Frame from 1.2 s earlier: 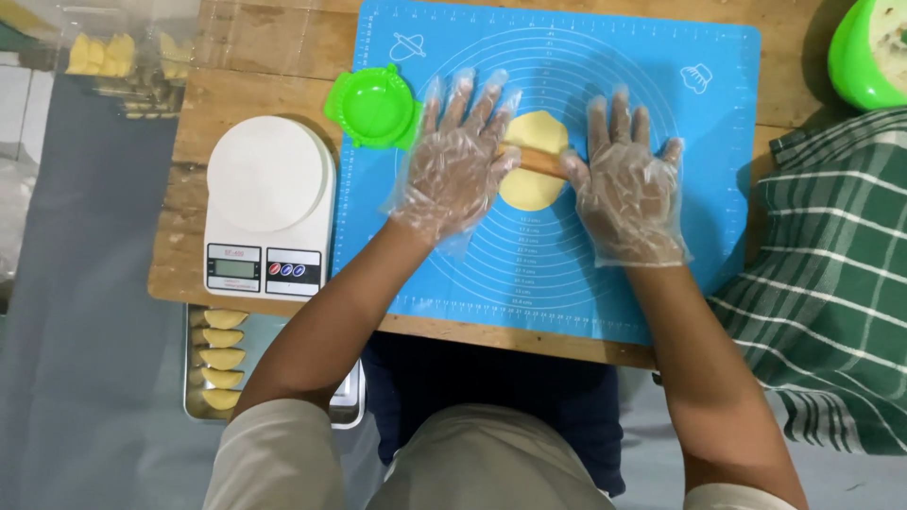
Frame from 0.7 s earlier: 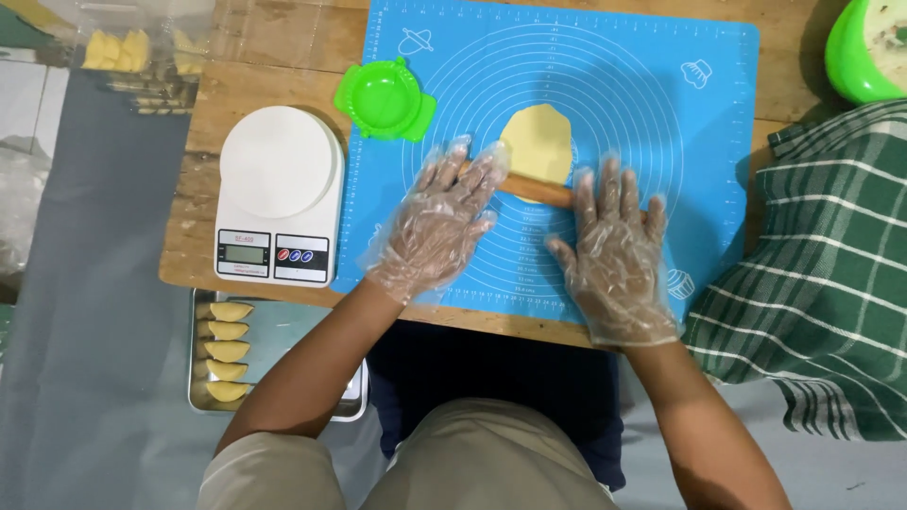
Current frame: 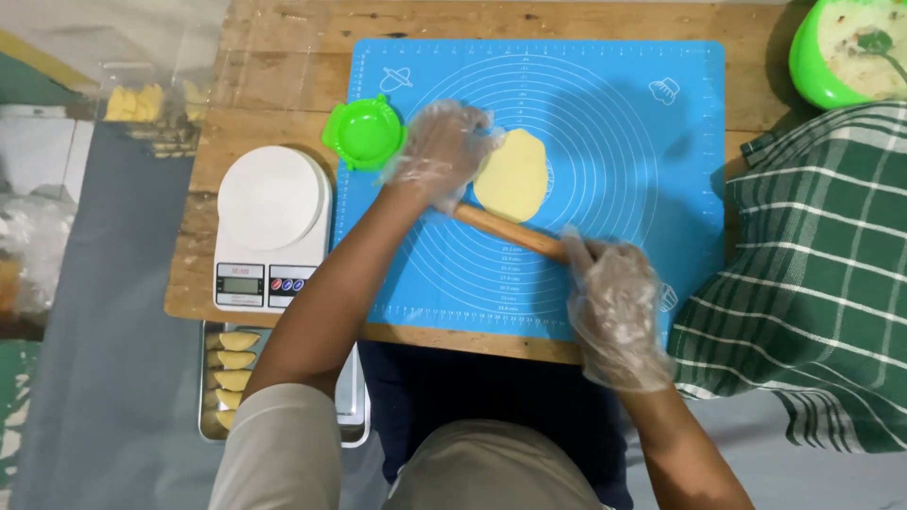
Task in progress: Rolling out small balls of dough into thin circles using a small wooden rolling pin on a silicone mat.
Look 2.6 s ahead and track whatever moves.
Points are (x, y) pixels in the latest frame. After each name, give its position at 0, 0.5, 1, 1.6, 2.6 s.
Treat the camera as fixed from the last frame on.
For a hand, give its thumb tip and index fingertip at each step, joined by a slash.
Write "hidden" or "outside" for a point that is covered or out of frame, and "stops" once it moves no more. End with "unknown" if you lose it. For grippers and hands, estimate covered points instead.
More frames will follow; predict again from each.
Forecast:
wooden rolling pin: (536, 241) (623, 195) (662, 171) stops
flat yellow dough round: (512, 176) (510, 178) (515, 181) (582, 161) (515, 173)
left hand: (495, 138)/(489, 129) (497, 115)/(502, 130) (496, 127)/(505, 124) (565, 134)/(575, 139) (452, 152)/(490, 164)
right hand: (575, 261)/(570, 245) (635, 264)/(640, 229) (656, 249)/(662, 221) stops

